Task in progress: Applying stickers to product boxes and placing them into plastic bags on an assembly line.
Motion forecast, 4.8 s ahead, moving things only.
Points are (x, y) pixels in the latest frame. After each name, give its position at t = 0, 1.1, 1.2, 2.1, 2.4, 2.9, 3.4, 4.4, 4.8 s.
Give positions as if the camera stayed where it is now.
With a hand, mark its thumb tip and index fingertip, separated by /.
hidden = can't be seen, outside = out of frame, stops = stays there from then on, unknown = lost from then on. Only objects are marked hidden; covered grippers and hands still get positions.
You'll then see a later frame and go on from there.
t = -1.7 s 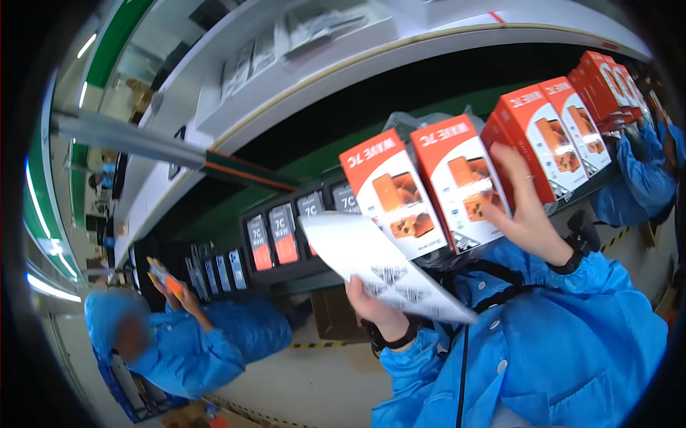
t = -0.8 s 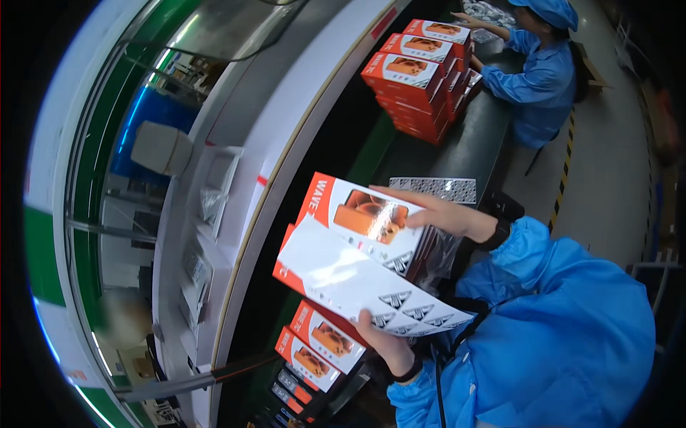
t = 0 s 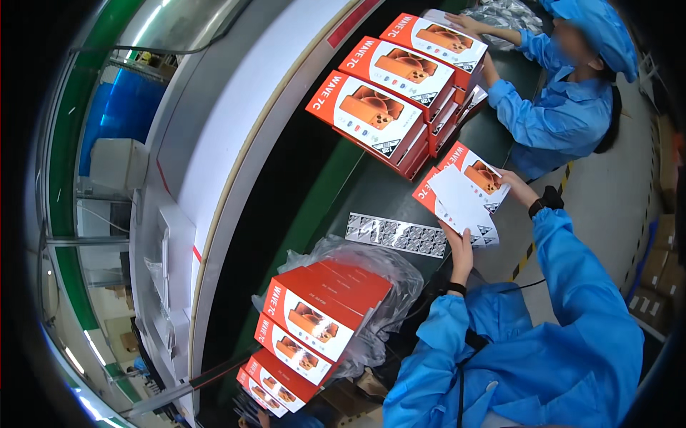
white sticker backing sheet: (463, 205) (336, 385) (335, 385) (326, 383) (325, 384) (323, 385) (330, 386) (316, 421) (285, 403)
bunch of red and white phone boxes: (461, 184) (431, 221) stops
triangular black and white sticker: hidden hidden hidden (337, 384) (324, 365) (332, 351) (331, 352) stops
left hand: (467, 230)/(441, 219) (381, 377)/(357, 375) (379, 378)/(357, 376) (350, 386)/(338, 384) (341, 389)/(331, 388) (340, 389)/(330, 389) (345, 393)/(337, 393) (340, 408)/(335, 405) (336, 402)/(322, 401)
right hand: (499, 182)/(486, 170) (377, 378)/(367, 376) (375, 378)/(366, 375) (350, 376)/(343, 372) (339, 360)/(339, 353) (341, 342)/(345, 336) (347, 373)/(338, 358) (332, 413)/(322, 408) (324, 411)/(320, 404)

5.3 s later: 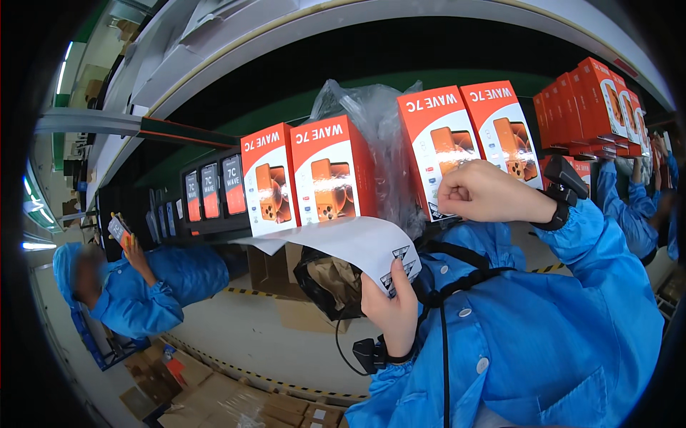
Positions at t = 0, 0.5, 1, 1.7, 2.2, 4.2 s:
white sticker backing sheet: (359, 244) (355, 244) (365, 257) (280, 258) (258, 266) (243, 283)
left hand: (394, 262)/(380, 257) (393, 261)/(378, 255) (397, 277)/(365, 262) (318, 280)/(306, 267) (275, 279)/(268, 269) (256, 285)/(251, 281)
right hand: (446, 207)/(453, 207) (448, 210)/(456, 208) (425, 271)/(421, 253) (338, 282)/(344, 278) (330, 238)/(337, 236) (273, 233)/(282, 229)

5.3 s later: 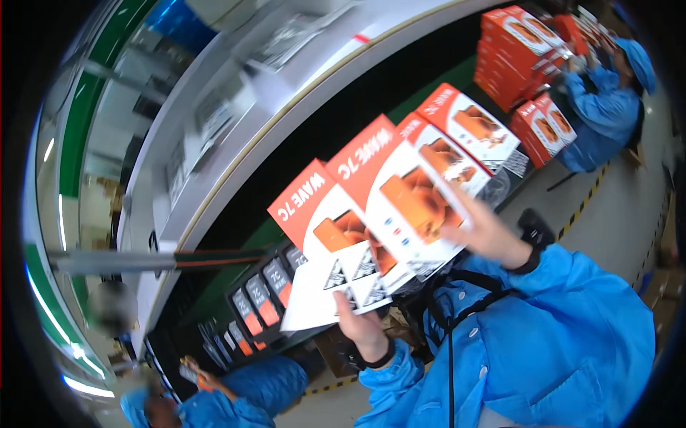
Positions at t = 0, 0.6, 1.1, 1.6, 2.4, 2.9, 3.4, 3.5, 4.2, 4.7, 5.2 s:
white sticker backing sheet: (334, 287) (467, 187) (539, 138) (538, 136) (392, 240) (447, 235) (453, 241) (455, 243) (477, 232) (415, 277) (355, 222)
bunch of red and white phone boxes: (370, 209) (505, 115) (552, 113) (557, 108) stops
triangular black and white sticker: hidden hidden hidden hidden (499, 229) (490, 171) (481, 177) stops
triangular black and white sticker: hidden hidden hidden hidden hidden hidden hidden hidden hidden (500, 230) (481, 239)
left hand: (339, 289)/(346, 260) (494, 194)/(492, 181) (552, 141)/(547, 142) (568, 159)/(544, 146) (498, 242)/(478, 242) (480, 233)/(463, 235) unknown
right hand: (443, 226)/(437, 169) (568, 135)/(540, 105) (577, 123)/(566, 117) (578, 156)/(574, 154) (508, 231)/(504, 222) (495, 174)/(495, 171) (483, 175)/(485, 171) (483, 175)/(485, 171) (511, 207)/(505, 194) (512, 229)/(502, 221) (491, 236)/(486, 230)

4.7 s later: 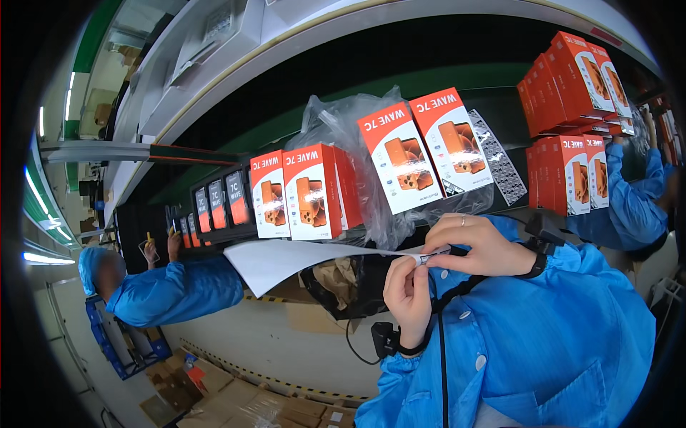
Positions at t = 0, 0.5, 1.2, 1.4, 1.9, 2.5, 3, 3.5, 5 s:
white sticker backing sheet: (316, 257) (291, 178) (314, 234) (327, 249) (316, 247) (327, 252) (264, 261) (259, 273) (268, 266)
triangular black and white sticker: (423, 259) (399, 255) (395, 212) (399, 207) stops
left hand: (422, 266)/(420, 257) (400, 262)/(398, 254) (364, 257)/(353, 256) (361, 257)/(348, 255) (361, 257)/(350, 256) (355, 264)/(336, 254) (328, 275)/(315, 266) (271, 280)/(266, 272) (287, 281)/(285, 273)
right hand: (435, 266)/(430, 252) (411, 259)/(412, 249) (408, 219)/(411, 211) (409, 203)/(414, 202) (408, 204)/(413, 201) (376, 260)/(370, 249) (337, 271)/(341, 263) (309, 234)/(315, 231) (288, 267)/(285, 258)

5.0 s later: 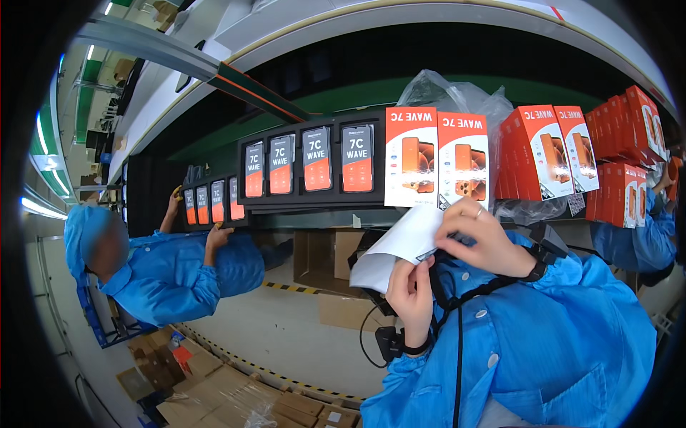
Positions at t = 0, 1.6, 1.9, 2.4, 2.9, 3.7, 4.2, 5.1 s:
white sticker backing sheet: (402, 244) (376, 273) (369, 269) (347, 208) (338, 157) (342, 231) (386, 232) (386, 226)
left hand: (423, 264)/(420, 255) (379, 268)/(380, 260) (374, 267)/(374, 257) (379, 229)/(378, 207) (399, 205)/(394, 205) (389, 255)/(384, 250) (401, 228)/(401, 227) (401, 222)/(401, 224)
right hand: (442, 245)/(445, 233) (401, 193)/(409, 192) (405, 199)/(418, 197) (423, 211)/(403, 188) (424, 211)/(403, 192) (407, 255)/(408, 246) (410, 206)/(415, 201) (403, 200)/(416, 191)

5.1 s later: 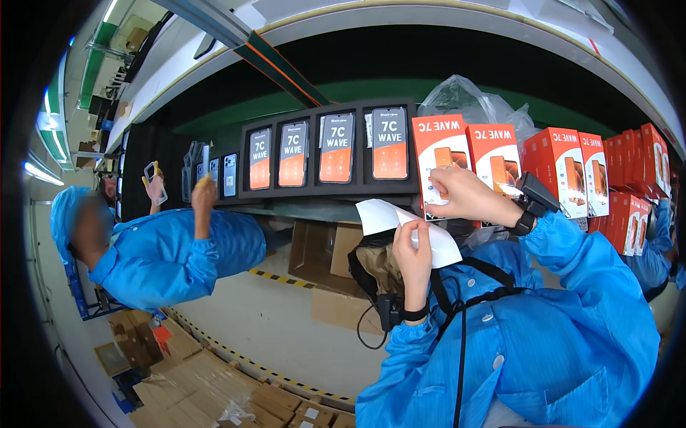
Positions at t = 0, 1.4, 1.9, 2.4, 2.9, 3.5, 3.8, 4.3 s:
white sticker backing sheet: (407, 227) (536, 184) (618, 241) (623, 238) (602, 273) (565, 285) (528, 258) (430, 106)
bunch of red and white phone boxes: (469, 163) (578, 168) (654, 239) (647, 229) (652, 233) stops
left hand: (423, 224)/(423, 226) (546, 193)/(544, 187) (624, 259)/(619, 254) (629, 252)/(621, 244) (603, 304)/(601, 292) (555, 290)/(561, 271) (507, 252)/(516, 225) (433, 116)/(425, 106)
right hand: (430, 202)/(444, 194) (611, 186)/(596, 173) (662, 271)/(658, 248) (652, 250)/(650, 240) (610, 308)/(617, 276) (590, 274)/(589, 258) (617, 171)/(611, 165) (478, 128)/(470, 123)

